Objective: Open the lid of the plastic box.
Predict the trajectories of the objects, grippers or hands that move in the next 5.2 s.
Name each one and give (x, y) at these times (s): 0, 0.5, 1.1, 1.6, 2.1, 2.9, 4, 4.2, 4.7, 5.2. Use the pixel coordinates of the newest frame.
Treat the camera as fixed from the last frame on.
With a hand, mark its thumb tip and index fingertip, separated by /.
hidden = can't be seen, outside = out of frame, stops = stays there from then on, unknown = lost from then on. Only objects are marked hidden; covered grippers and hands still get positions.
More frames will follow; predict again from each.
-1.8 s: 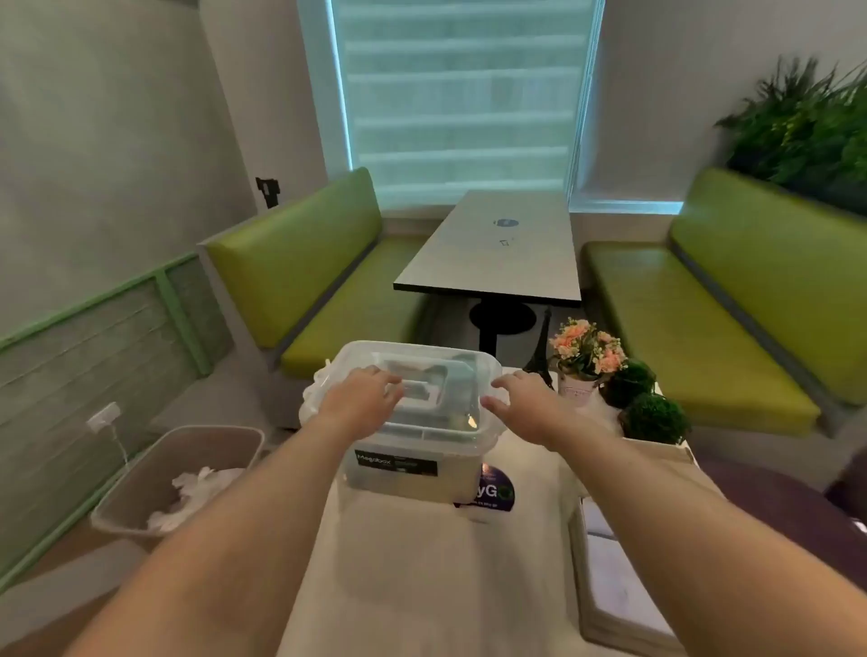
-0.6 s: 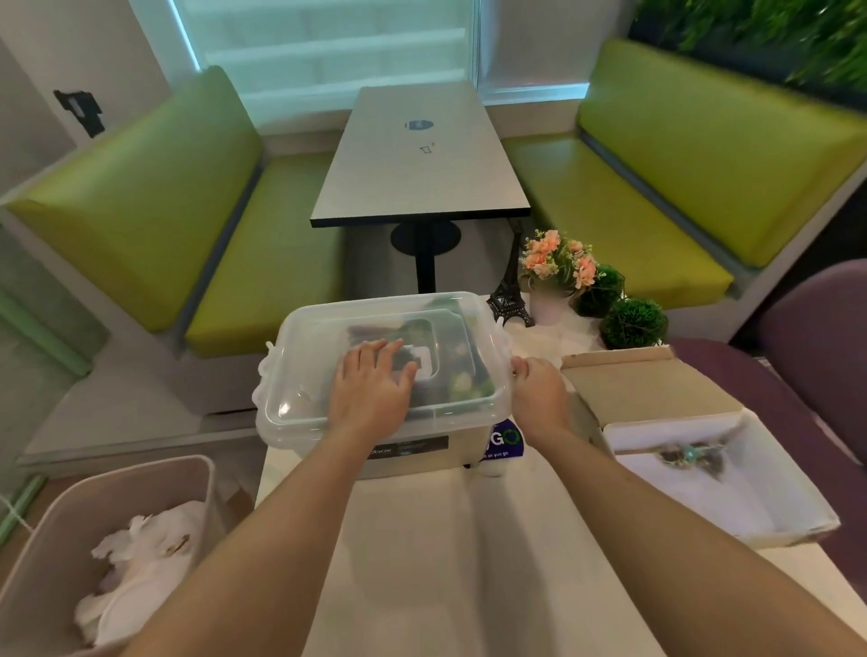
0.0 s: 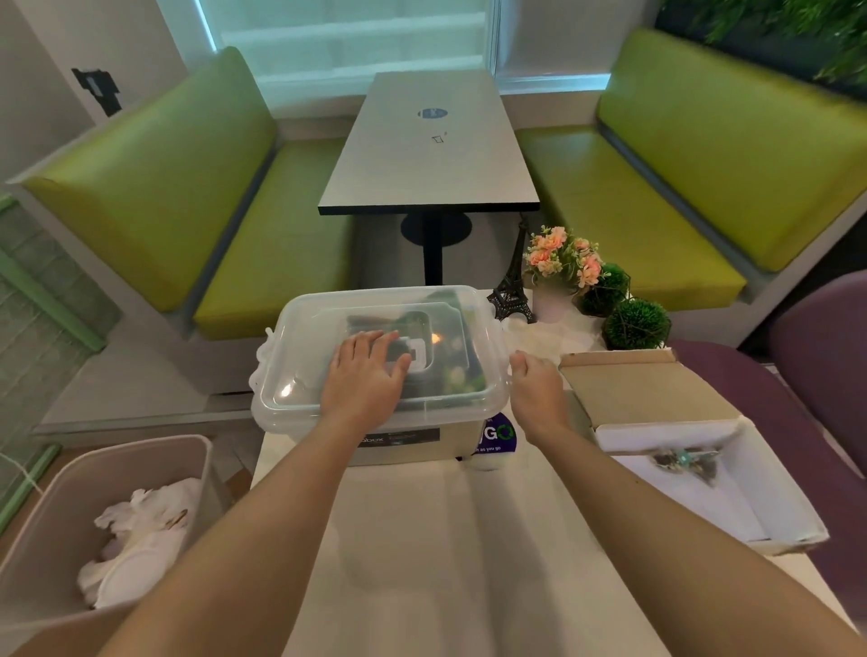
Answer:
clear plastic box lid: (383, 355) (383, 355) (383, 355) (383, 355) (383, 355) (383, 355) (382, 350) (384, 349) (390, 380) (402, 526)
left hand: (403, 354)/(393, 329) (337, 345)/(338, 331) (265, 344)/(279, 354) (257, 355)/(254, 377) (260, 356)/(271, 375) (258, 352)/(262, 374) (285, 352)/(282, 360) (280, 349)/(283, 358) (272, 395)/(249, 381) (280, 524)/(249, 513)
right hand: (521, 354)/(505, 372) (413, 353)/(409, 339) (368, 362)/(369, 335) (366, 365)/(366, 336) (366, 364)/(367, 335) (366, 364)/(367, 334) (477, 344)/(500, 339) (482, 344)/(494, 346) (498, 383)/(527, 353) (515, 499)/(549, 482)

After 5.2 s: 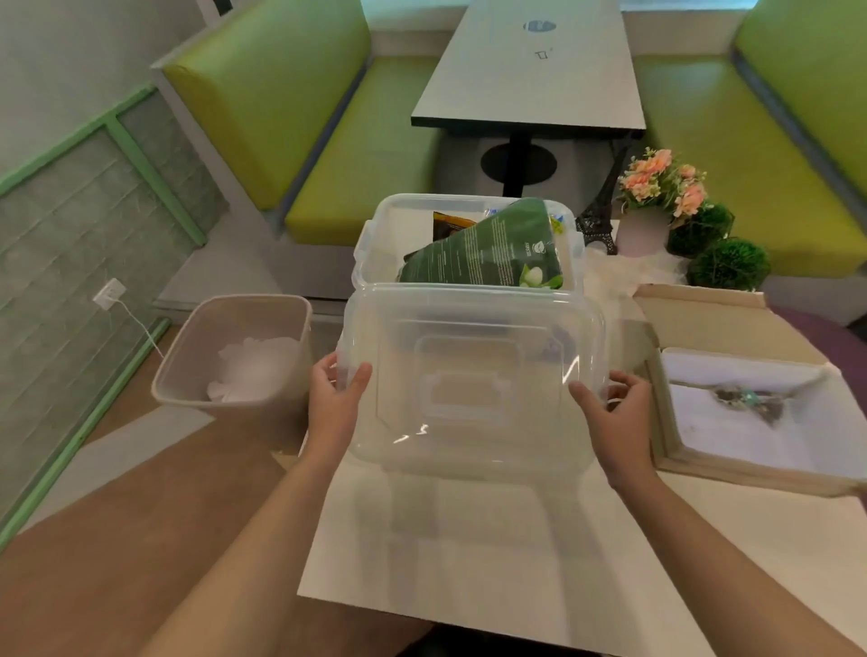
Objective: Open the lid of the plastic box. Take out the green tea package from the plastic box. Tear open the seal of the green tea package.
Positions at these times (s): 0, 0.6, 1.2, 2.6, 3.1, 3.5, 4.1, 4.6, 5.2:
clear plastic box lid: (471, 379) (463, 435) stops
green tea pouch: (490, 253) (490, 253) (490, 253) (438, 176) (443, 117) (486, 226) (480, 333) stops
left hand: (366, 368)/(341, 358) (374, 431)/(347, 406) (372, 411)/(357, 390) (448, 221)/(406, 197) (397, 82)/(402, 122) (419, 171)/(429, 186) (426, 287)/(433, 291) (416, 255)/(412, 257) (490, 253)/(489, 273)
right hand: (573, 383)/(609, 375) (550, 451)/(577, 426) (548, 411)/(556, 399) (444, 137)/(449, 150) (507, 98)/(523, 93) (540, 166)/(544, 180) (530, 311)/(539, 301) (542, 266)/(549, 260) (553, 239)/(548, 238)

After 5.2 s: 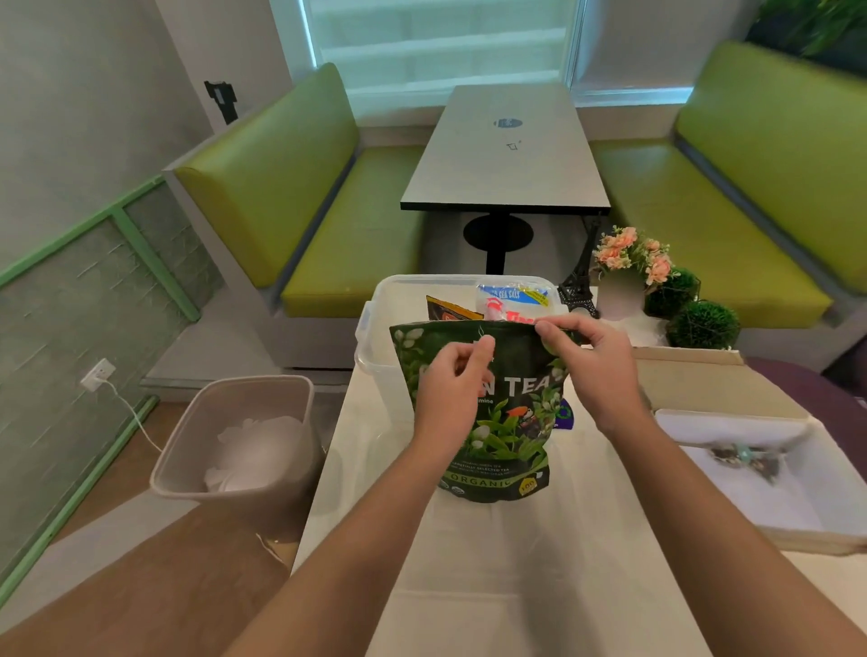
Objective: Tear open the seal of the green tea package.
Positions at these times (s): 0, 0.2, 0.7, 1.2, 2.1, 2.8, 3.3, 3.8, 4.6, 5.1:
green tea pouch: (485, 409) (487, 413) (505, 423) (509, 435) (514, 456) (517, 449) (513, 454) (515, 455) (509, 457) (501, 454)
left hand: (489, 336)/(488, 353) (513, 326)/(527, 356) (531, 354)/(541, 361) (541, 368)/(539, 386) (544, 411)/(545, 423) (540, 408)/(551, 413) (553, 412)/(571, 422) (506, 391)/(523, 402) (474, 385)/(498, 388) (465, 392)/(479, 401)
right hand: (544, 321)/(539, 319) (556, 326)/(543, 330) (561, 366)/(556, 365) (569, 385)/(559, 387) (568, 414)/(563, 423) (570, 414)/(571, 417) (579, 387)/(574, 397) (575, 408)/(564, 414) (519, 390)/(504, 394) (512, 378)/(496, 371)

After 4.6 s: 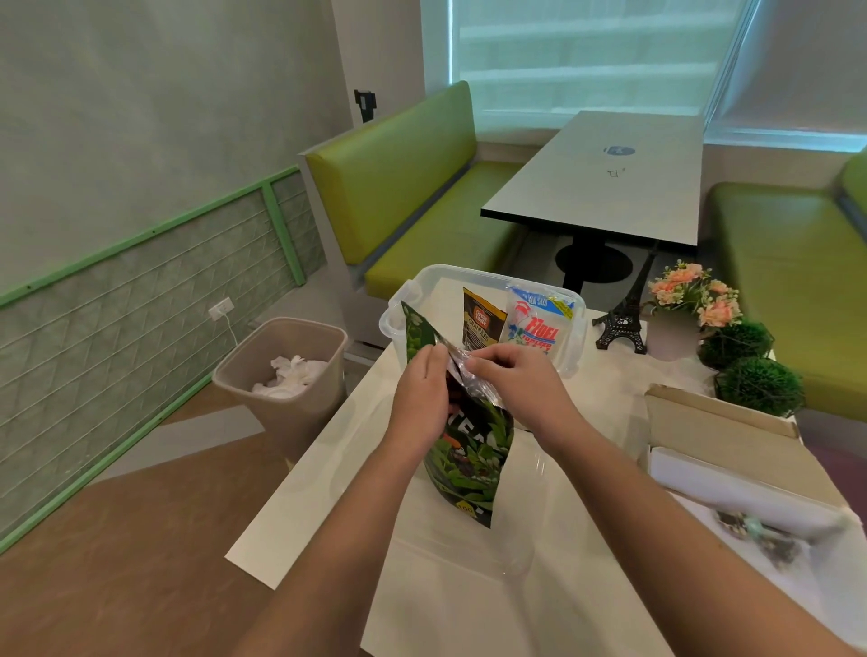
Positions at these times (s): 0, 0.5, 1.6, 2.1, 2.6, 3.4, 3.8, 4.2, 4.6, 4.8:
green tea pouch: (465, 423) (462, 420) (460, 404) (465, 413) (461, 389) (468, 394) (472, 393) (512, 409) (557, 431) (565, 444)
left hand: (437, 342)/(459, 352) (433, 349)/(447, 363) (409, 312)/(418, 341) (431, 331)/(417, 310) (449, 358)/(427, 318) (424, 349)/(416, 310) (446, 315)/(437, 302) (490, 340)/(503, 331) (533, 392)/(521, 374) (533, 443)/(518, 444)
right hand: (470, 353)/(459, 355) (471, 345)/(462, 338) (497, 319)/(496, 321) (483, 338)/(483, 327) (499, 339)/(500, 320) (526, 368)/(530, 333) (540, 351)/(542, 355) (573, 383)/(578, 392) (615, 424)/(624, 436) (621, 437)/(628, 446)

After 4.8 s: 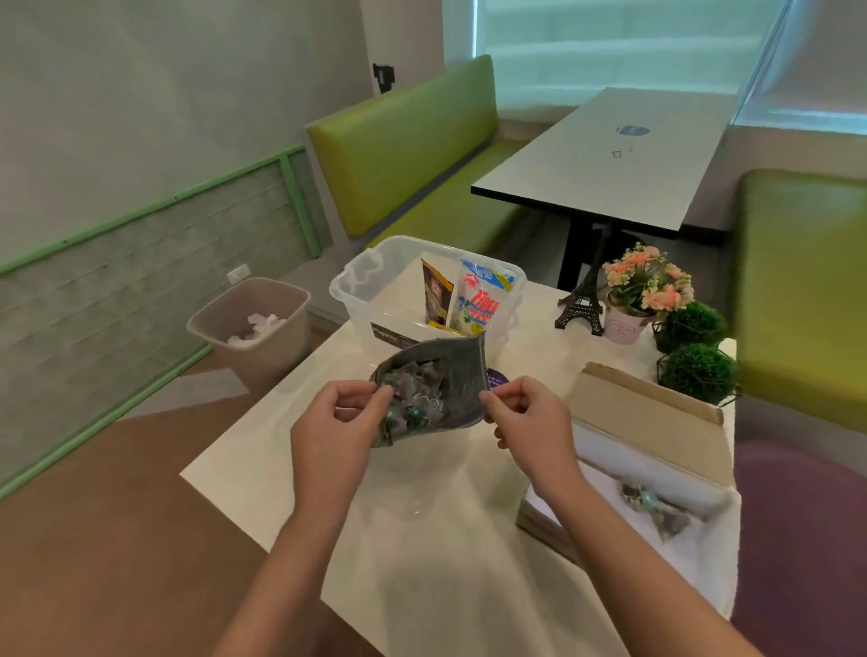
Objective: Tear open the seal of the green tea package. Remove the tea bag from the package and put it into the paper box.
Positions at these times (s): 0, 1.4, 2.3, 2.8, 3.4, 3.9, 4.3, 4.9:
green tea pouch: (424, 393) (436, 416) (484, 418) (489, 429) (446, 420) (429, 412) (430, 411) (440, 417)
pyramid tea bag: hidden hidden (604, 485) (570, 506) (566, 509) stops
left hand: (386, 388)/(376, 388) (411, 386)/(407, 391) (478, 405)/(471, 412) (462, 416)/(456, 422) (414, 442)/(393, 431) (388, 432)/(384, 445) (388, 430)/(386, 444) (417, 426)/(411, 446)
right hand: (485, 393)/(489, 401) (443, 410)/(439, 408) (604, 480)/(613, 487) (575, 484)/(573, 489) (504, 407)/(490, 364) (432, 432)/(418, 415) (401, 416)/(401, 401) (473, 403)/(473, 402)

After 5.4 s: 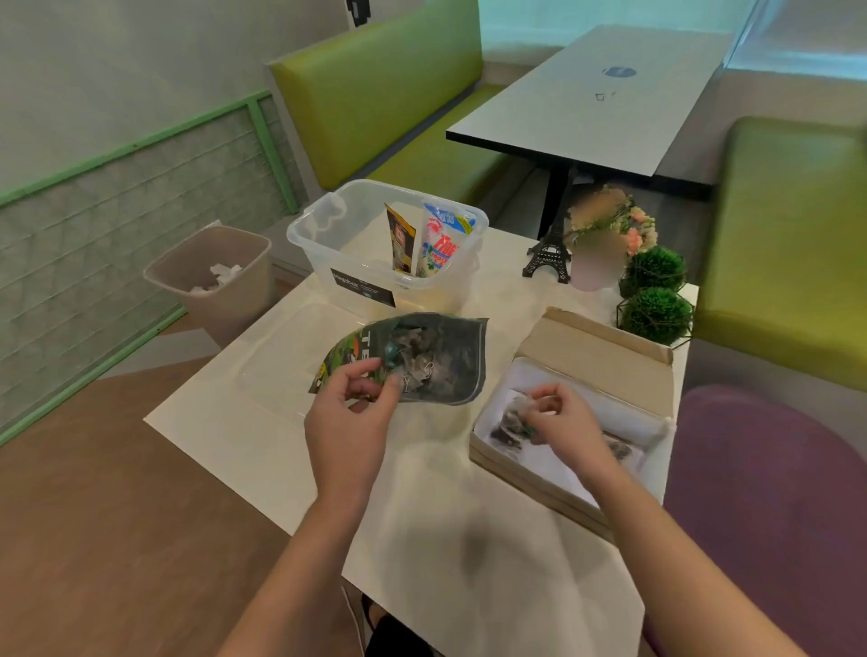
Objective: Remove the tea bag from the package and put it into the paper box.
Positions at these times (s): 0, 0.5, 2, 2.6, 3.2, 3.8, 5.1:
green tea pouch: (402, 359) (401, 361) (379, 365) (402, 359) (412, 357) (402, 363) (376, 369)
pyramid tea bag: (516, 419) (508, 435) hidden (509, 441) (509, 441) hidden hidden
pyramid tea bag: hidden hidden (389, 363) (478, 357) (553, 409) (511, 426) (510, 426)
left hand: (394, 374)/(382, 363) (372, 368)/(367, 371) (356, 364)/(352, 367) (401, 363)/(397, 364) (421, 363)/(415, 365) (399, 372)/(392, 373) (353, 378)/(349, 379)
right hand: (526, 413)/(528, 402) (509, 423)/(503, 419) (407, 354)/(404, 358) (504, 344)/(492, 347) (563, 398)/(550, 404) (495, 440)/(503, 416) (378, 392)/(403, 386)

